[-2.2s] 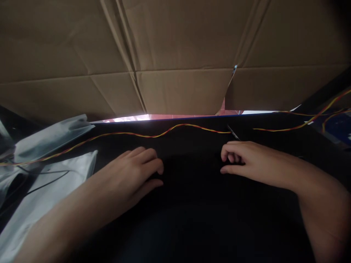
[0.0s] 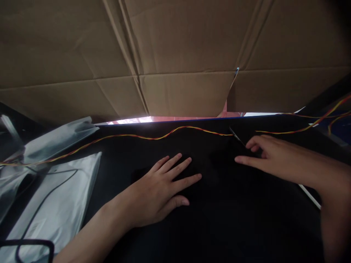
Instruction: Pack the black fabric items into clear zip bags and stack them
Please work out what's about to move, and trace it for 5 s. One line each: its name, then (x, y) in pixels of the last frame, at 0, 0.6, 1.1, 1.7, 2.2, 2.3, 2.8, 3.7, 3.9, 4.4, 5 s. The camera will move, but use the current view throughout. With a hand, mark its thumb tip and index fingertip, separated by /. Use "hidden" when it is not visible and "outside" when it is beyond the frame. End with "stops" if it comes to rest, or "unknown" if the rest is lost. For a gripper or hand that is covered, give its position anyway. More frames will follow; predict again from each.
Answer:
black fabric item: (192, 174) (197, 175) (191, 172) (192, 175) (195, 173) (195, 173) (179, 184) (192, 172) (192, 173) (191, 183) (192, 189)
left hand: (189, 203)/(201, 178) (189, 200)/(201, 177) (186, 193)/(192, 169) (181, 188)/(185, 168) (179, 188)/(185, 168) (179, 187)/(185, 167) (173, 187)/(178, 173) (171, 183)/(173, 174) (171, 184)/(174, 173) (171, 183)/(173, 174) (180, 189)/(181, 183)
right hand: (235, 157)/(246, 153) (247, 186)/(232, 153) (220, 173)/(214, 149) (210, 183)/(202, 175) (246, 167)/(250, 159) (244, 168)/(248, 158) (192, 194)/(185, 173) (237, 144)/(242, 135) (235, 145)/(231, 144) (268, 168)/(274, 163) (237, 166)/(234, 160)

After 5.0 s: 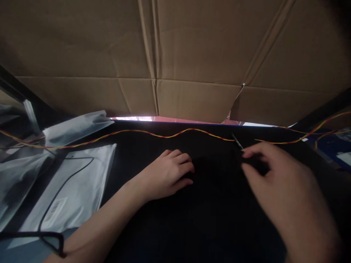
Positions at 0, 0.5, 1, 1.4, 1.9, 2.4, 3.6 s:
black fabric item: (206, 177) (196, 178) (189, 182) (185, 181) (200, 179) (213, 184) (213, 184)
clear zip bag with barcode label: (71, 191) (71, 191) (71, 191) (71, 191) (71, 191) (71, 191) (157, 175)
left hand: (190, 180)/(191, 176) (187, 168)/(189, 167) (178, 158)/(177, 154) (174, 155)/(173, 159) (210, 205)/(207, 167) unknown
right hand: (241, 162)/(239, 158) (217, 180)/(206, 173) (225, 172)/(230, 177) (200, 181)/(207, 185) (209, 150)/(198, 149) (217, 148)/(210, 147) (203, 173)/(198, 176)

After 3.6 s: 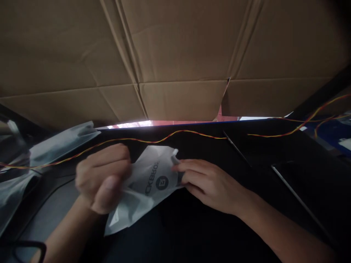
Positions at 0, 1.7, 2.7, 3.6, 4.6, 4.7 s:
black fabric item: (186, 201) (180, 190) (176, 202) (170, 196) (166, 192) (165, 190)
clear zip bag with barcode label: (144, 186) (148, 201) (158, 219) (166, 193) (162, 194) (163, 193)
left hand: (124, 175)/(120, 189) (168, 208)/(177, 163) (166, 237)/(182, 159) (169, 233)/(183, 160) (173, 200)/(179, 157) (173, 208)/(179, 156)
right hand: (185, 182)/(179, 186) (168, 216)/(160, 205) (175, 225)/(169, 221) (181, 211)/(174, 210) (185, 186)/(179, 188) (187, 179)/(185, 170)

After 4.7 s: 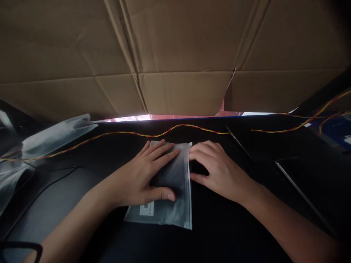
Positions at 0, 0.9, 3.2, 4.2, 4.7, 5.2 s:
black fabric item: (166, 184) (166, 207) (53, 196) (53, 196) (99, 190) (133, 186)
clear zip bag with barcode label: (163, 187) (164, 215) (52, 199) (52, 199) (98, 194) (131, 189)
left hand: (173, 203)/(180, 150) (178, 165)/(183, 154) (163, 236)/(180, 199) (187, 171)/(187, 148) unknown
right hand: (188, 174)/(187, 164) (182, 162)/(185, 168) (195, 163)/(203, 173) (187, 173)/(185, 147) stops

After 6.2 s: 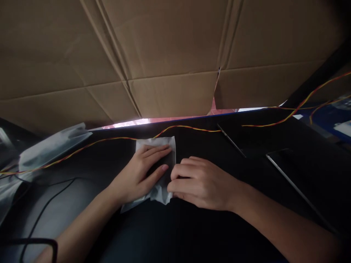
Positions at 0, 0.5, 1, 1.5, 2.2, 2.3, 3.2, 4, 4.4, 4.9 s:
black fabric item: (155, 172) (162, 169) (165, 190) (168, 189) (177, 175) (197, 169) (195, 168) (176, 180) (177, 181) (174, 186)
clear zip bag with barcode label: (152, 174) (159, 169) (162, 192) (159, 195) (161, 194) (156, 192) (76, 187) (46, 188) stops
left hand: (166, 165)/(173, 152) (155, 194)/(155, 205) (171, 240)/(154, 244) (165, 166)/(166, 147) (167, 168)/(163, 142) (163, 169)/(159, 144) (106, 177)/(93, 181) (145, 201)/(145, 186) (126, 199)/(126, 188) (121, 206)/(138, 183)
right hand: (171, 193)/(172, 193) (171, 185)/(172, 193) (192, 152)/(189, 154) (175, 179)/(172, 163) (182, 169)/(175, 150) (193, 156)/(187, 138) (199, 162)/(201, 159) (190, 171)/(184, 147) (237, 148)/(222, 150) (217, 195)/(203, 182)

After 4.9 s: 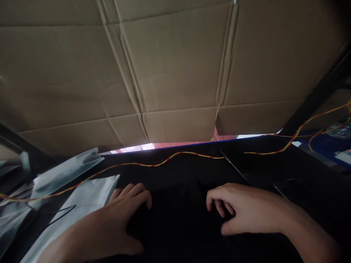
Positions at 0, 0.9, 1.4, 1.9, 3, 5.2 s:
black fabric item: (180, 219) (180, 215) (176, 218) (176, 226) (178, 217) (185, 213)
left hand: (130, 242)/(147, 215) (154, 228)/(168, 206) outside/(173, 193) outside/(174, 198) (167, 216)/(165, 176) (136, 231)/(151, 207)
right hand: (229, 232)/(213, 217) (220, 255)/(186, 195) (205, 262)/(179, 197) (196, 224)/(185, 185) (197, 247)/(186, 190) (231, 215)/(231, 211)

